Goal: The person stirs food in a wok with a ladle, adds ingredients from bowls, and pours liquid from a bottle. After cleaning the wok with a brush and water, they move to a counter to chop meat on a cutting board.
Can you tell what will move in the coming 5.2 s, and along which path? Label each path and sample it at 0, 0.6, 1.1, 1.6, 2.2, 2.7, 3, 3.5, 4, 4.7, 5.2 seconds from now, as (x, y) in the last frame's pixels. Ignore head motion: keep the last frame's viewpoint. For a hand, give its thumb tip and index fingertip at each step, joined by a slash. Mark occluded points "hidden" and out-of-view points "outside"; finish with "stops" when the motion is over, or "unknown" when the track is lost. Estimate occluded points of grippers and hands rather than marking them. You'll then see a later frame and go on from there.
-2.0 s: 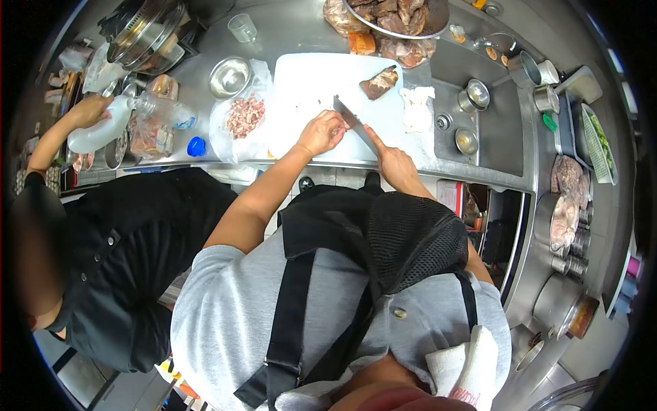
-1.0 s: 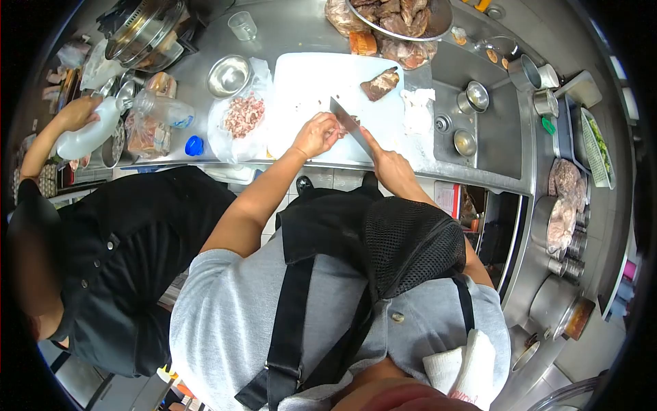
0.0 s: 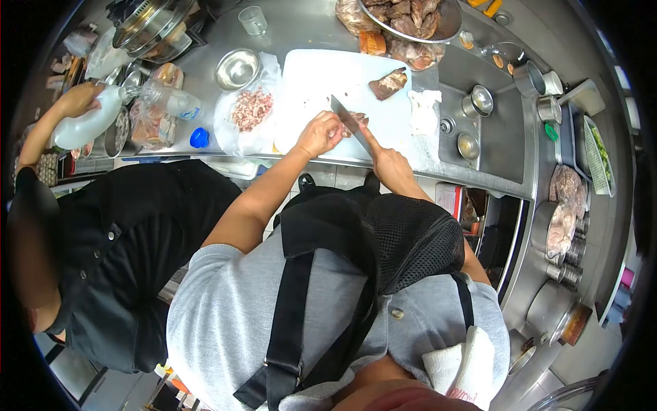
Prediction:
left hand: (340, 131)/(338, 129) (344, 131)/(339, 121) (338, 133)/(338, 127) (334, 133)/(334, 127) (321, 140)/(329, 126) (338, 137)/(339, 128) (340, 134)/(340, 130) (338, 136)/(339, 131) (334, 138)/(335, 134) stops
right hand: (382, 161)/(368, 128) (381, 160)/(375, 132) (388, 168)/(371, 134) (380, 163)/(364, 130) (372, 152)/(369, 125) (386, 161)/(373, 129) (393, 169)/(375, 136) (384, 162)/(367, 132) (380, 160)/(363, 129) (371, 158)/(360, 132) (376, 162)/(358, 132)

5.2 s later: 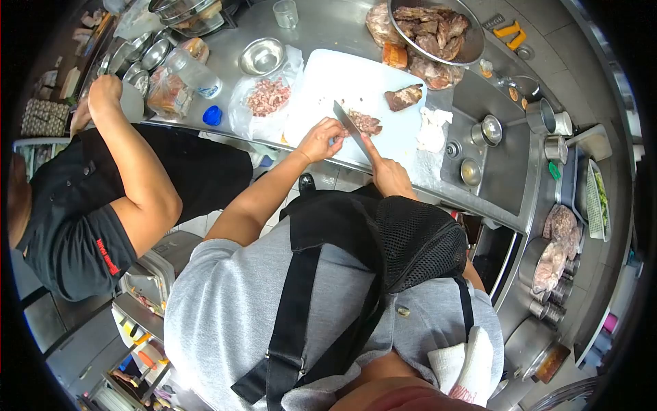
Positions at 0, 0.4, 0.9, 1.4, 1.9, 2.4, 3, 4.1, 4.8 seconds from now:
steel cleaver: (352, 128) (348, 128) (348, 133) (350, 140) (345, 139) (364, 123) (413, 136) (357, 146) (383, 141)
sliced meat pieces: (363, 123) (362, 123) (363, 124) (361, 125) (358, 125) (347, 128) (373, 126) (352, 121) (273, 94)
left hand: (341, 139)/(341, 135) (340, 140)/(340, 138) (341, 144)/(338, 137) (334, 142)/(334, 140) (330, 143)/(333, 140) (341, 134)/(343, 130) (380, 134)/(378, 119) (357, 107)/(355, 98) (291, 77)/(290, 76)
right hand: (379, 167)/(367, 135) (377, 164)/(366, 133) (370, 164)/(365, 137) (379, 174)/(367, 143) (375, 170)/(362, 141) (383, 151)/(384, 121) (427, 162)/(430, 136) (356, 156)/(368, 130) (396, 172)/(401, 148)

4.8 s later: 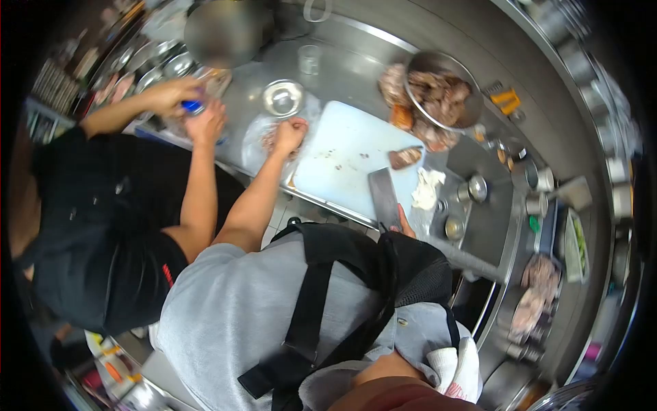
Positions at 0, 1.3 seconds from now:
steel cleaver: (384, 197) (419, 211)
browned meat chunk: (404, 157) (392, 184)
left hand: (308, 125)/(306, 124) (385, 199)/(389, 184)
right hand: (393, 226)/(400, 205) (430, 234)/(432, 212)

